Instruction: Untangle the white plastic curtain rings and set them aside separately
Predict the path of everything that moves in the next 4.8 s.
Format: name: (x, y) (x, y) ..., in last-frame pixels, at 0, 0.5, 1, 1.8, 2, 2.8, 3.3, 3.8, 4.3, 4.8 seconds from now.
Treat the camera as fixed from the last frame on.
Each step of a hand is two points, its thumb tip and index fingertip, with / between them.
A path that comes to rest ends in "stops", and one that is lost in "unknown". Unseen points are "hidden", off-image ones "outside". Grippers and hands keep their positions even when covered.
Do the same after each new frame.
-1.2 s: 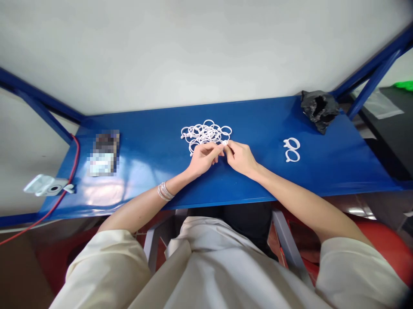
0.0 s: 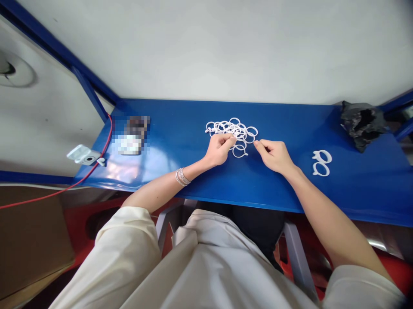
white plastic curtain ring: (325, 156) (325, 156) (321, 153) (253, 151) (252, 151) (250, 149) (249, 145) (245, 144) (240, 143) (238, 141)
left hand: (238, 136)/(224, 149) (229, 130)/(230, 139) (232, 135)/(237, 134) (257, 152)/(248, 155) (259, 150)/(249, 159) (253, 146)/(242, 155) (255, 146)/(249, 144) (253, 142)/(248, 149) (241, 131)/(239, 145) (240, 130)/(240, 140)
right hand: (252, 141)/(268, 155) (310, 128)/(311, 134) (321, 151)/(314, 147) (254, 145)/(255, 151) (254, 146)/(255, 153) (251, 146)/(247, 150) (251, 146)/(241, 142) (248, 149)/(238, 140) (258, 139)/(256, 125) (258, 139)/(255, 131)

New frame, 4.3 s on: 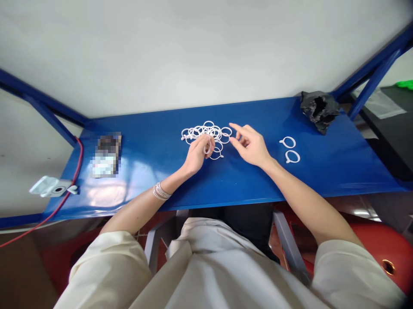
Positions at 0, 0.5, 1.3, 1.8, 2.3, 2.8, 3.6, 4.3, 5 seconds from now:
white plastic curtain ring: (208, 146) (206, 144) (194, 133) hidden hidden hidden hidden hidden hidden
white plastic curtain ring: (289, 142) (289, 142) (288, 142) (243, 143) (210, 137) (212, 136) (205, 141) (193, 139) hidden
left hand: (210, 134)/(212, 147) (209, 132)/(213, 142) (201, 137)/(198, 133) (207, 140)/(209, 140) (213, 135)/(211, 140) (214, 134)/(206, 148) (213, 137)/(209, 137) (203, 132)/(194, 147) (201, 131)/(194, 139)
right hand: (230, 139)/(225, 126) (230, 138)/(226, 131) (289, 141)/(276, 132) (245, 140)/(240, 139) (216, 132)/(217, 136) (216, 129)/(224, 137) (213, 136)/(214, 143) (222, 129)/(217, 126) (289, 152)/(286, 150)

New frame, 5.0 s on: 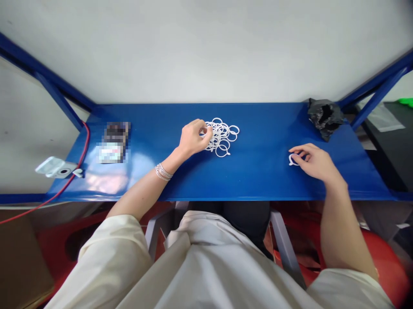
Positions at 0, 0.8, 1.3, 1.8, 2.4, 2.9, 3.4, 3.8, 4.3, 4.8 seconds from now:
pile of white curtain rings: (217, 135) (217, 135) (217, 135) (217, 135) (217, 135) (217, 135) (217, 135) (217, 136) (215, 136) (229, 134)
white plastic curtain ring: (296, 159) (220, 128) (224, 132) (224, 133) (216, 135) (216, 133) (200, 131) hidden hidden hidden
left hand: (211, 127)/(203, 134) (222, 133)/(219, 134) (225, 133)/(217, 144) (224, 134)/(218, 146) (224, 135)/(219, 132) (220, 132)/(223, 131) (207, 128)/(204, 136) (214, 128)/(212, 129) (219, 159)/(218, 120) (233, 148)/(234, 122)
right hand: (292, 156)/(290, 153) (225, 127)/(222, 127) (224, 130)/(225, 134) (224, 131)/(225, 135) (220, 135)/(218, 141) (221, 132)/(220, 130) (236, 124)/(231, 123) (230, 126)/(224, 126) (208, 146)/(214, 119) (223, 138)/(228, 118)

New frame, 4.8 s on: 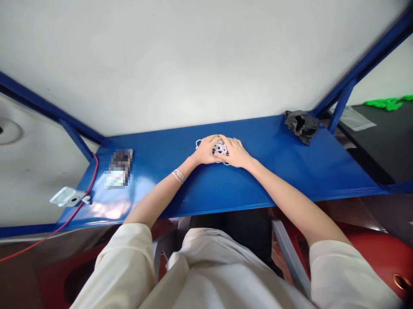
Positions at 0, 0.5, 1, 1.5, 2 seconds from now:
pile of white curtain rings: (220, 149) (263, 151) stops
left hand: (226, 161)/(224, 138) (268, 162)/(270, 138) (239, 157)/(240, 142) (212, 151)/(209, 151) (205, 148)/(206, 159)
right hand: (215, 153)/(218, 136) (262, 150)/(262, 136) (274, 143)/(268, 135) (207, 144)/(201, 138) (204, 151)/(211, 158)

